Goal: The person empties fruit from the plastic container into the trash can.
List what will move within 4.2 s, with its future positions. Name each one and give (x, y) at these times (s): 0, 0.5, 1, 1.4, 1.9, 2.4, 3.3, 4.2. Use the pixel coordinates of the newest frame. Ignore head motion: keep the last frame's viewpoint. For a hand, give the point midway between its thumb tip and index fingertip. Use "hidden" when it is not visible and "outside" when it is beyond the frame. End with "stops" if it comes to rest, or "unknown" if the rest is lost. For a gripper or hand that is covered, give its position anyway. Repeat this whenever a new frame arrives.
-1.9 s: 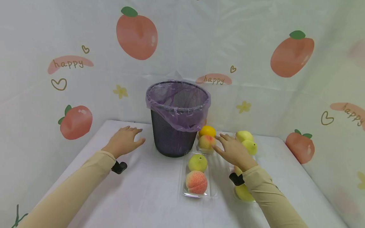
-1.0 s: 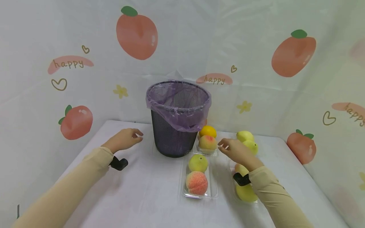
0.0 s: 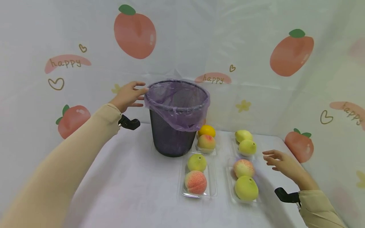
clear plastic clamshell container: (244, 182) (244, 182) (244, 182) (244, 182) (244, 182) (245, 182) (244, 181) (247, 173)
speckled pink-yellow peach: (244, 168) (244, 168) (244, 168) (244, 168) (244, 168) (242, 169) (234, 167) (236, 160)
yellow-green pear: (246, 188) (246, 188) (246, 188) (246, 188) (246, 188) (245, 189) (237, 187) (240, 178)
right hand: (263, 157) (263, 171) unknown

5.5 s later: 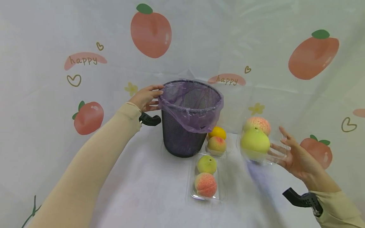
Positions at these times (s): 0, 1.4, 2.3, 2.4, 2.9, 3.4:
clear plastic clamshell container: (263, 142) (248, 91) (240, 78) (239, 77) (234, 72) (230, 70)
speckled pink-yellow peach: (258, 125) (250, 79) (241, 68) (240, 67) (234, 65) (230, 63)
yellow-green pear: (255, 143) (240, 92) (230, 85) (229, 85) (225, 84) (224, 85)
right hand: (281, 134) (269, 75) (253, 60) (251, 60) (242, 56) (237, 55)

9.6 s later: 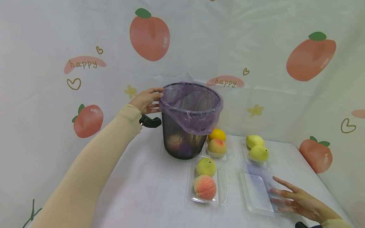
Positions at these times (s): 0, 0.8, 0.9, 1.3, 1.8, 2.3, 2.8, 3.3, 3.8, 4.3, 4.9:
right hand: (277, 187) (288, 173) (288, 168) (265, 160) (235, 167) (227, 175) (223, 178) (221, 178) (220, 177) (223, 173) (224, 171)

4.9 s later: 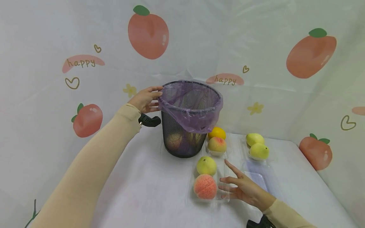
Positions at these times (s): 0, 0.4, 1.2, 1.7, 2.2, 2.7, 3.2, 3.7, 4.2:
clear plastic clamshell container: (210, 179) (212, 180) (225, 168) (237, 158) (250, 143) (254, 120) (255, 94) (251, 82) (247, 78)
red-pink peach: (205, 187) (206, 189) (218, 174) (229, 163) (241, 147) (245, 122) (245, 96) (240, 86) (236, 83)
yellow-green pear: (206, 166) (207, 168) (219, 153) (230, 142) (243, 127) (249, 104) (253, 79) (250, 69) (247, 66)
right hand: (224, 170) (225, 171) (241, 159) (253, 149) (268, 135) (275, 109) (278, 81) (272, 66) (266, 59)

